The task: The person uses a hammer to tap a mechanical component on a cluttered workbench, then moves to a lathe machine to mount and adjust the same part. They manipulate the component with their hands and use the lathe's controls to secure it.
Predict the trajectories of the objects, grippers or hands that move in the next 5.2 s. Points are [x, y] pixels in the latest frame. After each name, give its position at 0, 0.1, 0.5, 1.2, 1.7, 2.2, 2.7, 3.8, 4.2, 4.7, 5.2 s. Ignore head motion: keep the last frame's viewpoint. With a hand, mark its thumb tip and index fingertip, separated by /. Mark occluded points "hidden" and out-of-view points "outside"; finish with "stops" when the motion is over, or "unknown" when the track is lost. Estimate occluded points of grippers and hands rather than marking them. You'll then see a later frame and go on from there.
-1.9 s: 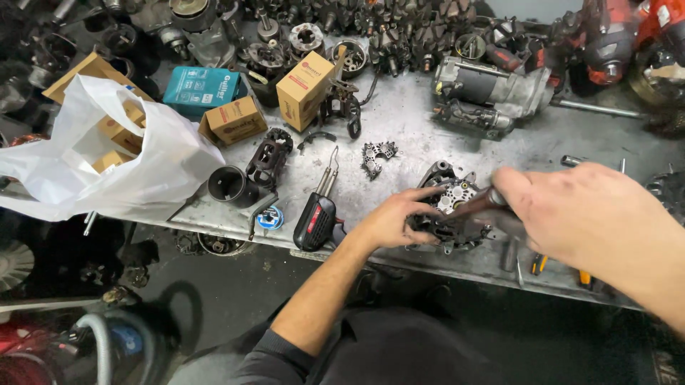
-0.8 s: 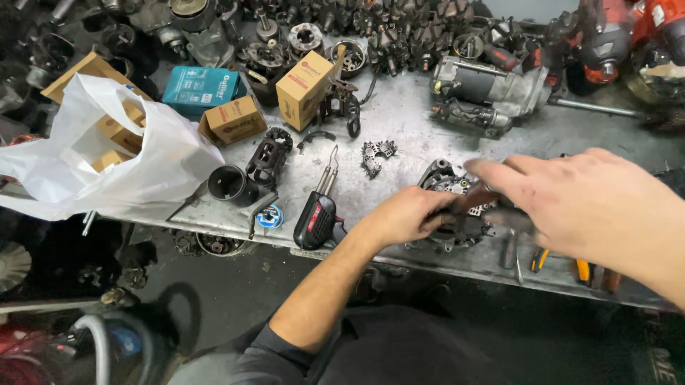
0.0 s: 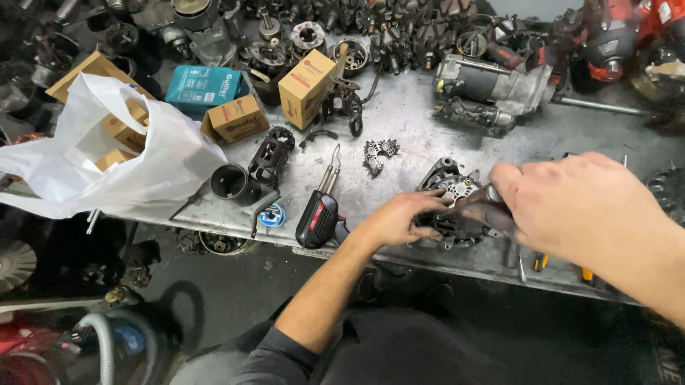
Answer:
screwdriver with dark red handle and metal cap: [469, 203] [467, 202] [473, 208] [472, 202] [472, 201] [469, 205] [464, 201] [464, 193] [456, 186] [466, 192] [454, 182]
left hand: [437, 241]/[447, 209] [437, 241]/[447, 209] [442, 241]/[450, 203] [439, 242]/[457, 218] [438, 241]/[456, 219] [451, 234]/[443, 197] [448, 224]/[473, 195] [457, 216]/[468, 191] [451, 220]/[458, 193] [450, 222]/[450, 192] [465, 212]/[472, 154]
right hand: [524, 211]/[530, 190] [516, 212]/[512, 186] [517, 214]/[505, 182] [530, 212]/[504, 171] [498, 219]/[499, 165] [524, 205]/[534, 192] [533, 210]/[497, 173] [515, 199]/[493, 165] [483, 203]/[487, 176] [456, 208]/[461, 172] [445, 212]/[453, 178]

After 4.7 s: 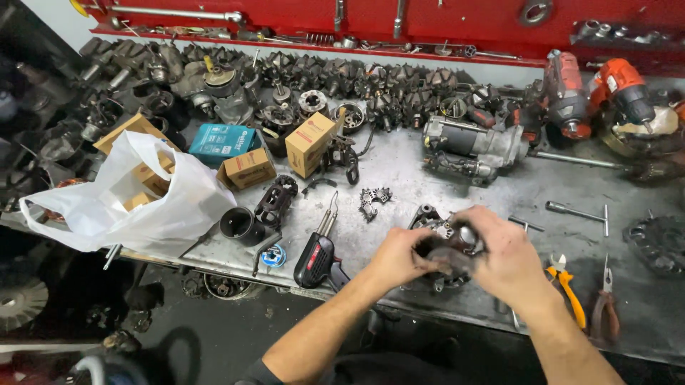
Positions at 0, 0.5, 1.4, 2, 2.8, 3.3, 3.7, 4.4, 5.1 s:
screwdriver with dark red handle and metal cap: [455, 242] [443, 232] [447, 242] [485, 238] [496, 240] [511, 242] [489, 244] [528, 248] [507, 246]
left hand: [445, 270]/[443, 242] [451, 258]/[454, 207] [454, 269]/[453, 247] [494, 265]/[497, 240] [500, 268]/[497, 246] [496, 262]/[496, 238] [516, 269]/[508, 232] [534, 271]/[539, 239] [543, 273]/[544, 242]
right hand: [444, 255]/[447, 223] [439, 260]/[444, 229] [493, 262]/[449, 222] [499, 261]/[496, 209] [528, 267]/[503, 215] [502, 260]/[521, 230] [487, 275]/[482, 254] [485, 278]/[489, 253] [485, 275]/[488, 250]

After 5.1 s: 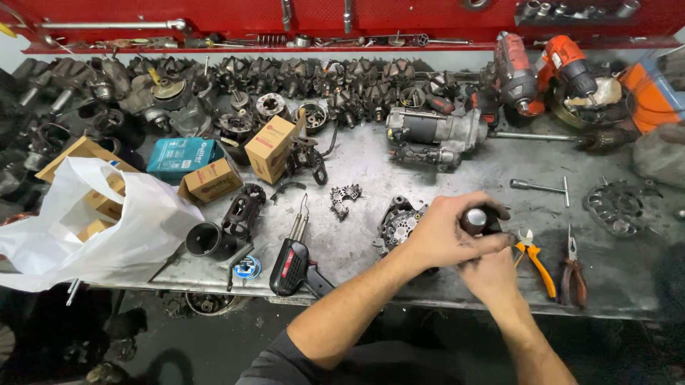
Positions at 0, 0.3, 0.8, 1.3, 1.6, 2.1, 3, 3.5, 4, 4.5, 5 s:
screwdriver with dark red handle and metal cap: [472, 224] [479, 222] [485, 230] [480, 230] [485, 234] [477, 227] [475, 224] [475, 223] [484, 248] [473, 257] [458, 257]
alternator with exposed rectifier: [405, 230] [405, 230] [405, 230] [405, 230] [405, 230] [405, 230] [405, 230] [405, 230] [405, 230] [405, 230] [420, 242]
left hand: [504, 247]/[503, 216] [506, 247]/[503, 217] [503, 248]/[504, 218] [508, 257]/[506, 223] [509, 257]/[506, 223] [507, 250]/[503, 223] [509, 233]/[495, 224] [509, 231]/[494, 223] [509, 274]/[498, 252] [479, 289]/[475, 264] [420, 282]/[438, 237]
right hand: [457, 254]/[457, 229] [459, 254]/[453, 227] [459, 259]/[454, 232] [457, 260]/[456, 232] [462, 262]/[460, 235] [457, 264]/[455, 229] [458, 267]/[457, 254] [457, 271]/[459, 259] [455, 270]/[449, 241] [520, 273]/[493, 231] [500, 262]/[469, 234]

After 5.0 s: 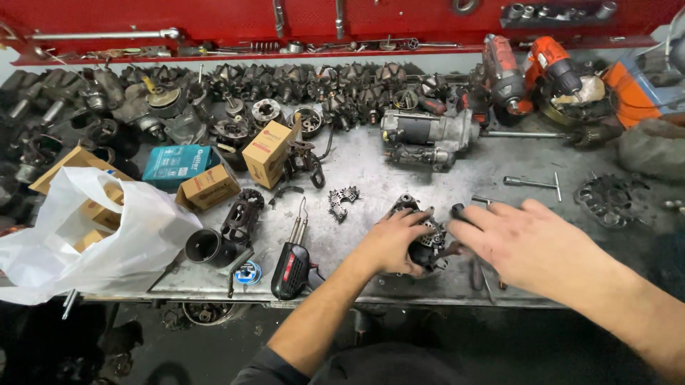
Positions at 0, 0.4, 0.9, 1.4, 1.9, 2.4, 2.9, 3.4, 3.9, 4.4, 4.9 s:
screwdriver with dark red handle and metal cap: [454, 248] [451, 250] [459, 240] [462, 230] [464, 219] [463, 215] [456, 208] [466, 215] [460, 223] [456, 214] [459, 217]
left hand: [417, 275]/[432, 230] [420, 273]/[429, 237] [435, 264]/[426, 228] [436, 283]/[424, 219] [442, 276]/[426, 214] [445, 270]/[422, 212] [443, 268]/[421, 213] [437, 270]/[419, 219] [413, 273]/[411, 213] stops
right hand: [495, 250]/[464, 225] [497, 263]/[474, 244] [506, 259]/[478, 241] [511, 240]/[475, 225] [520, 224]/[477, 207] [525, 228]/[472, 207] [512, 222]/[462, 194] [508, 224]/[493, 195] [509, 231]/[484, 212] [494, 219]/[475, 206] [497, 213]/[489, 202]

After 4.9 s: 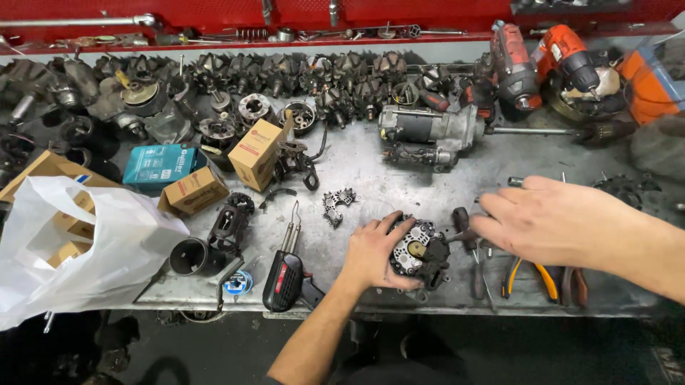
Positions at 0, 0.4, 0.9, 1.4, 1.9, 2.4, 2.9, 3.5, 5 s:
screwdriver with dark red handle and metal cap: [466, 235] [468, 242] [477, 241] [419, 197] [450, 276] [482, 236] [438, 196] [471, 254] [457, 250]
alternator with exposed rectifier: [415, 253] [413, 255] [416, 253] [402, 244] [408, 243] [411, 243] [406, 243] [404, 242] [409, 244]
left hand: [418, 283]/[411, 218] [411, 283]/[413, 218] [410, 282]/[410, 217] [435, 301]/[376, 250] [394, 290]/[385, 242] [413, 287]/[378, 239] [406, 300]/[373, 256] [385, 266]/[365, 225] [353, 253]/[347, 256]
right hand: [508, 233]/[499, 220] [519, 259]/[478, 240] [478, 240]/[471, 250] [452, 156]/[431, 183] [461, 269]/[447, 287] [529, 212]/[497, 237] [454, 165]/[441, 186] [493, 232]/[481, 263] [464, 229]/[456, 244]

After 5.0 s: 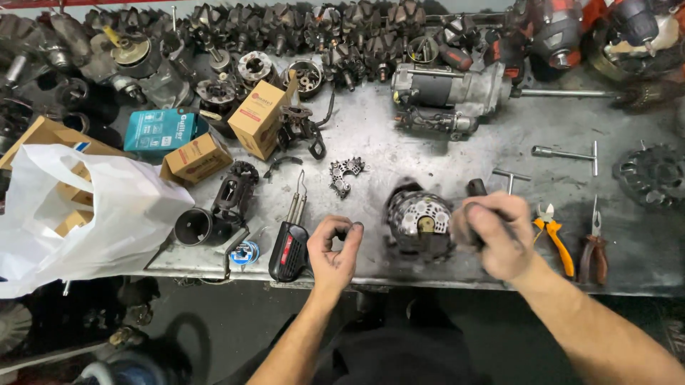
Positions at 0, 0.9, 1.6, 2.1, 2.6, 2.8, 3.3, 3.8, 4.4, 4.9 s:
screwdriver with dark red handle and metal cap: [471, 230] [463, 226] [485, 217] [483, 218] [473, 217] [476, 224] [471, 201] [463, 195] [466, 200] [464, 191]
alternator with exposed rectifier: [420, 222] [416, 217] [419, 218] [419, 218] [419, 218] [416, 220] [416, 212] [413, 205] [411, 199] [409, 190]
left hand: [360, 229]/[353, 231] [445, 248]/[454, 235] [461, 236]/[470, 220] [459, 239]/[463, 223] [458, 243]/[461, 228] [460, 245]/[460, 227] [455, 229]/[454, 217] [457, 222]/[451, 210] [458, 221]/[457, 209] [454, 210]/[451, 197]
right hand: [480, 209]/[470, 223] [485, 235]/[469, 198] [514, 225]/[498, 191] [502, 229]/[516, 195] [509, 222]/[523, 198] [531, 223]/[530, 204] [517, 190]/[515, 168] [495, 188]/[498, 177] [484, 199]/[485, 164] [488, 180]/[486, 152]

